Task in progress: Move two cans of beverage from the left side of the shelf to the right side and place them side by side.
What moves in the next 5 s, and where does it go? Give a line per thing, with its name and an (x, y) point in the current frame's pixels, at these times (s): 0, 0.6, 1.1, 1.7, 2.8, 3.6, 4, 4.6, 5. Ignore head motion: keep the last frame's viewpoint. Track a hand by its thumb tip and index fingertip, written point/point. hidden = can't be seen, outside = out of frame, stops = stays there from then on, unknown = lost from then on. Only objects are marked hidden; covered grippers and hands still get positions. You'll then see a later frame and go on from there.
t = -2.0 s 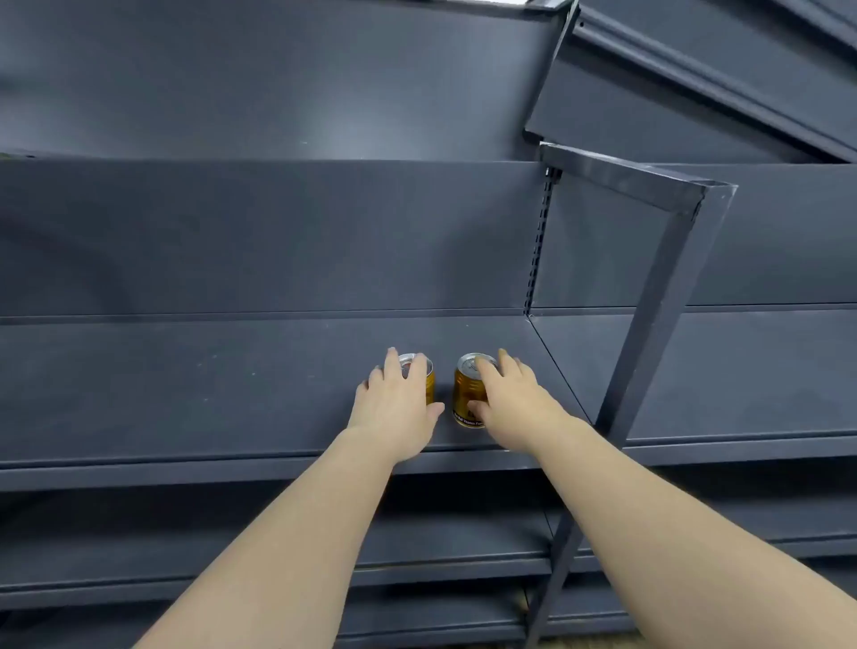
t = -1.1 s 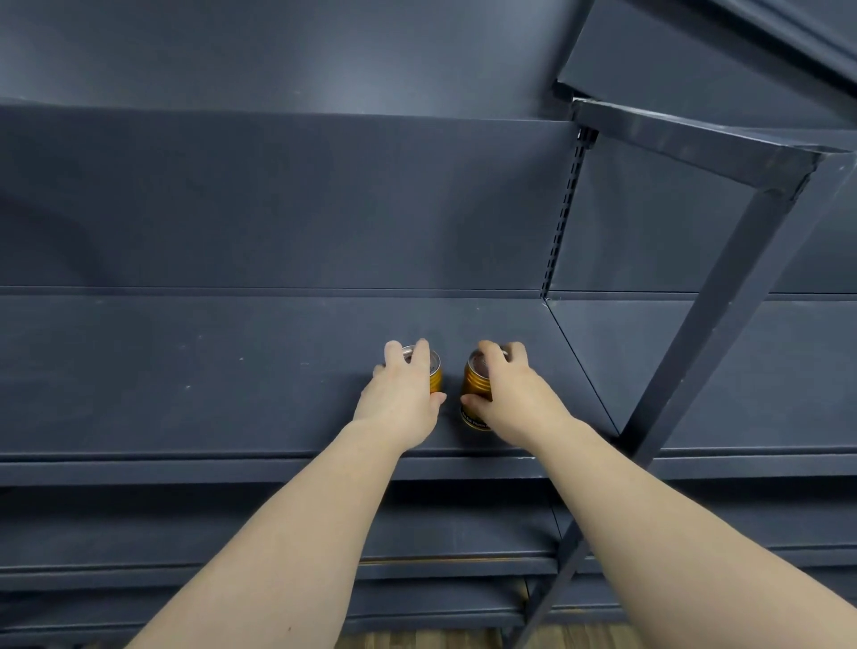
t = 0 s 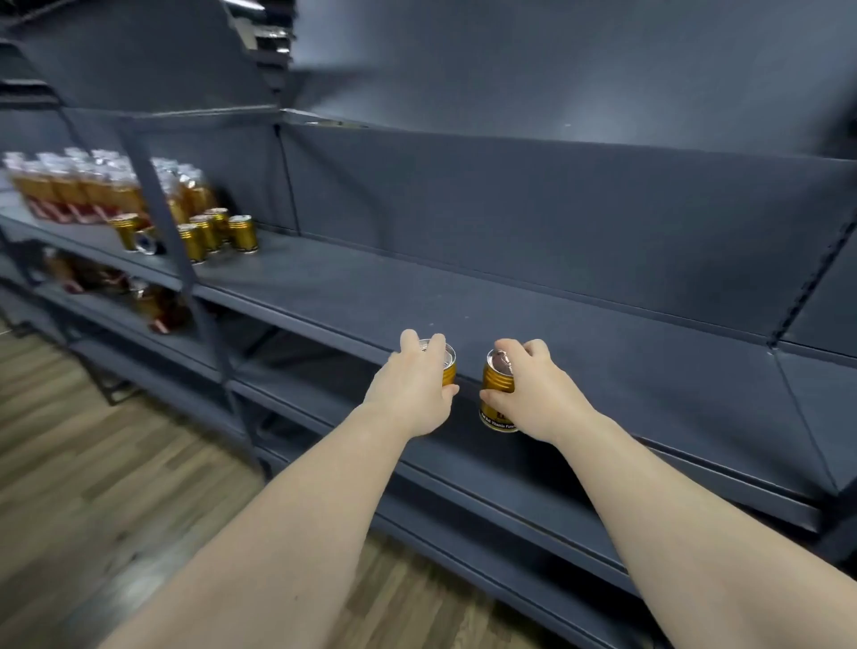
gold beverage can: (441, 372) (293, 406) (138, 404) outside outside outside outside outside outside
gold beverage can: (499, 391) (365, 409) (217, 398) (75, 390) outside outside outside outside outside
left hand: (455, 380)/(440, 337) (309, 412)/(286, 381) (158, 404)/(128, 380) (4, 409)/outside outside outside outside outside outside
right hand: (483, 387)/(497, 341) (346, 411)/(357, 360) (198, 403)/(206, 350) (48, 396)/(58, 348) outside outside outside outside outside

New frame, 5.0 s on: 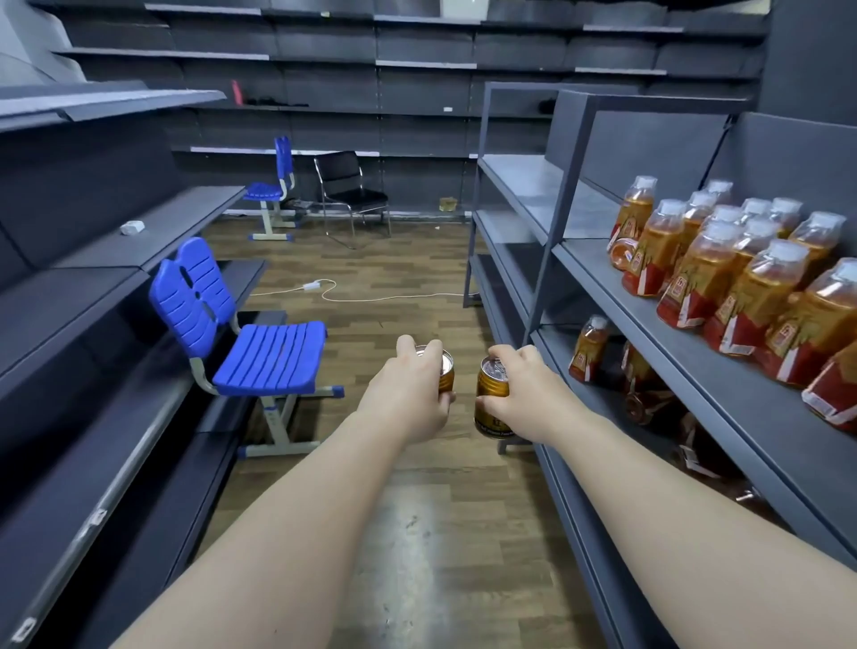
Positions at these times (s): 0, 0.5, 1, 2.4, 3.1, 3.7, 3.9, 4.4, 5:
gold beverage can: (441, 377) (447, 336) (488, 296) (677, 312) (784, 365) (782, 363) (786, 365) (794, 374) (804, 362)
gold beverage can: (494, 396) (497, 350) (527, 310) (710, 337) (830, 412) (815, 410) (816, 412) (825, 420) (844, 417)
left hand: (450, 390)/(435, 357) (455, 342)/(443, 320) (496, 303)/(486, 281) (680, 316)/(698, 291) (789, 375)/(825, 339) (785, 372)/(825, 339) (791, 373)/(834, 341) (795, 383)/(840, 350) (804, 371)/(850, 336)
right hand: (476, 396)/(488, 349) (482, 345)/(498, 306) (514, 306)/(527, 276) (693, 323)/(745, 306) (806, 392)/outside (794, 391)/outside (794, 393)/outside (802, 400)/outside (824, 397)/outside

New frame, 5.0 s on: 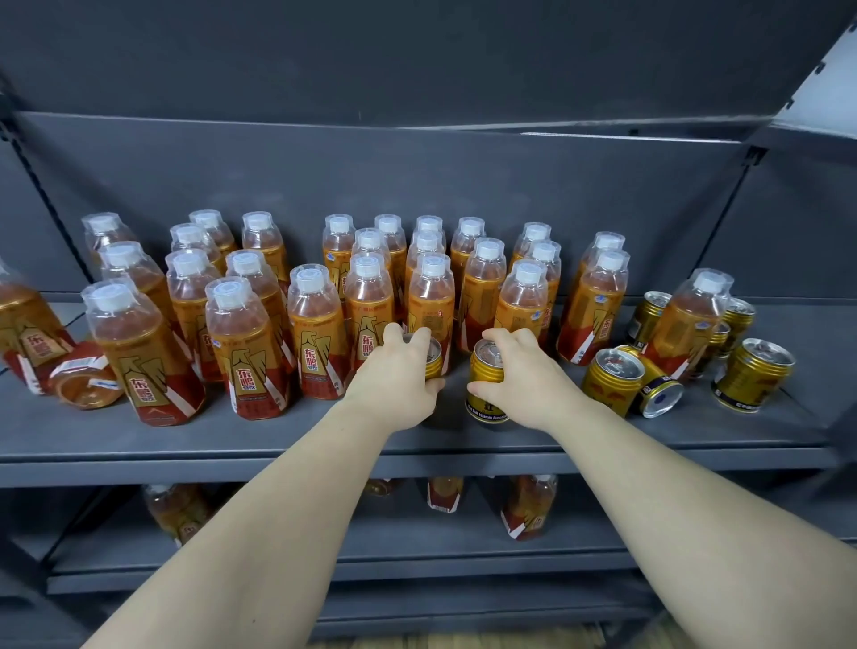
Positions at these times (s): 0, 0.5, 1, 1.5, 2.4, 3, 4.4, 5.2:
gold beverage can: (430, 365) (517, 373) (735, 431) outside outside outside outside outside
gold beverage can: (487, 383) (565, 399) (803, 491) outside outside outside outside outside
left hand: (441, 373)/(425, 322) (530, 383)/(520, 331) (754, 451)/(750, 383) outside outside outside outside outside
right hand: (469, 381)/(484, 326) (541, 392)/(564, 337) (771, 470)/(820, 418) outside outside outside outside outside

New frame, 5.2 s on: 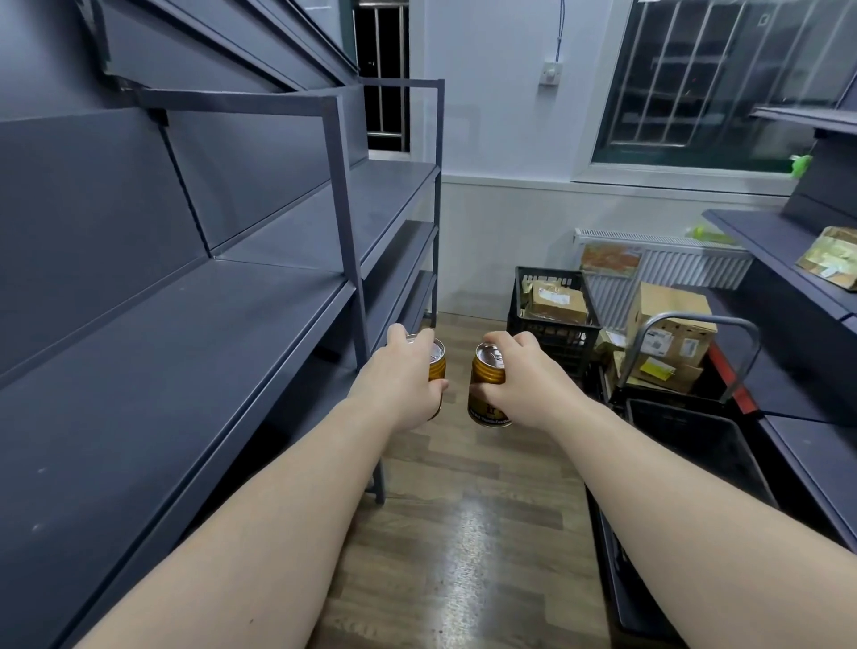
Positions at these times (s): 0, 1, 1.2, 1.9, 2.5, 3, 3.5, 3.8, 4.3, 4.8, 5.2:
gold beverage can: (433, 369) (450, 287) (442, 281) (321, 257) (223, 268) (181, 272) (171, 270) (167, 271) (165, 276) (165, 267) (163, 267)
gold beverage can: (489, 384) (498, 293) (486, 285) (358, 257) (267, 261) (224, 260) (205, 257) (203, 259) (203, 258) (198, 254) (195, 252)
left hand: (447, 376)/(431, 330) (464, 289)/(448, 260) (454, 283)/(439, 255) (332, 256)/(311, 231) (237, 267)/(204, 246) (197, 267)/(149, 250) (186, 265)/(140, 249) (182, 268)/(140, 252) (187, 271)/(130, 269) (184, 264)/(136, 261) (181, 262)/(135, 261)
right hand: (474, 381)/(486, 331) (484, 294)/(486, 262) (473, 286)/(475, 254) (347, 259)/(342, 229) (257, 266)/(243, 238) (217, 263)/(196, 240) (200, 260)/(178, 238) (199, 263)/(177, 239) (198, 269)/(194, 233) (194, 264)/(189, 234) (190, 263)/(185, 234)

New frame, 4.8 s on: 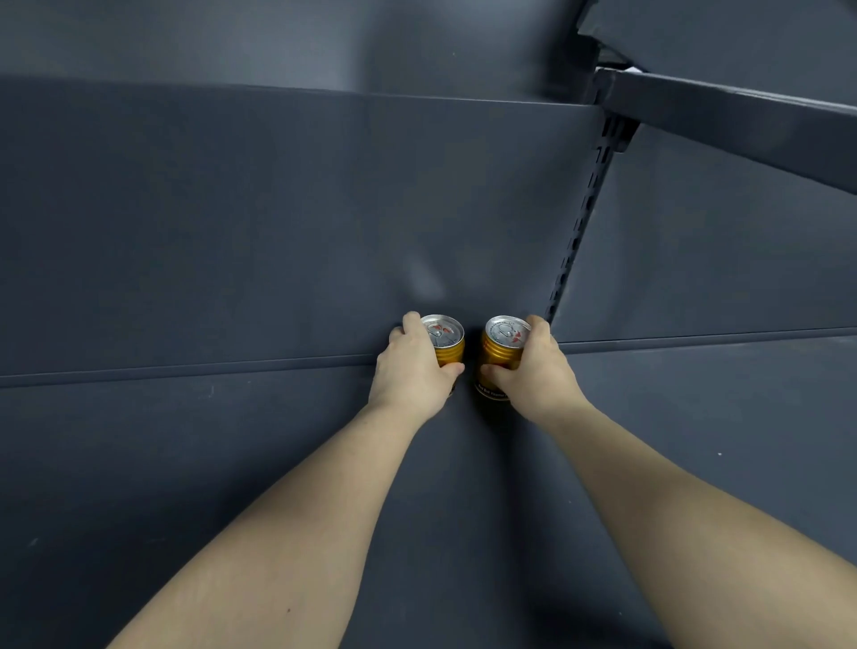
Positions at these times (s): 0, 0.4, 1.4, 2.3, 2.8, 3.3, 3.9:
left hand: (463, 363)/(420, 321) (466, 356)/(424, 318) (460, 369)/(425, 317) (454, 366)/(409, 311) (418, 400)/(384, 365) (267, 453)/(235, 402) outside
right hand: (483, 366)/(526, 315) (483, 359)/(523, 311) (484, 357)/(529, 307) (481, 365)/(543, 309) (492, 399)/(527, 371) (335, 458)/(374, 422) outside/(20, 487)

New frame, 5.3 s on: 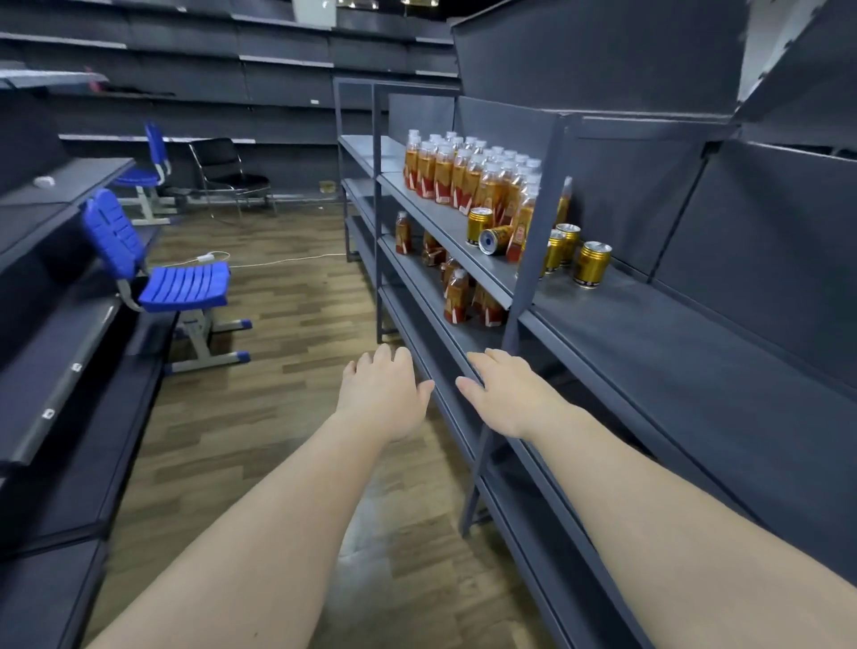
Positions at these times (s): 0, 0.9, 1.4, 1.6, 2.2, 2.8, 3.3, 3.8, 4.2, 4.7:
left hand: (428, 379)/(401, 373) (386, 286)/(367, 286) (383, 261)/(367, 256) (383, 250)/(369, 249) (409, 230)/(400, 229) (470, 222)/(465, 209) (479, 234)/(496, 210) (475, 225)/(488, 206) stops
right hand: (460, 373)/(469, 349) (404, 282)/(409, 270) (403, 257)/(410, 251) (404, 244)/(413, 240) (433, 223)/(444, 223) (480, 215)/(497, 209) (484, 232)/(506, 220) (488, 228)/(501, 222) (486, 228)/(503, 227) (489, 215)/(509, 207)

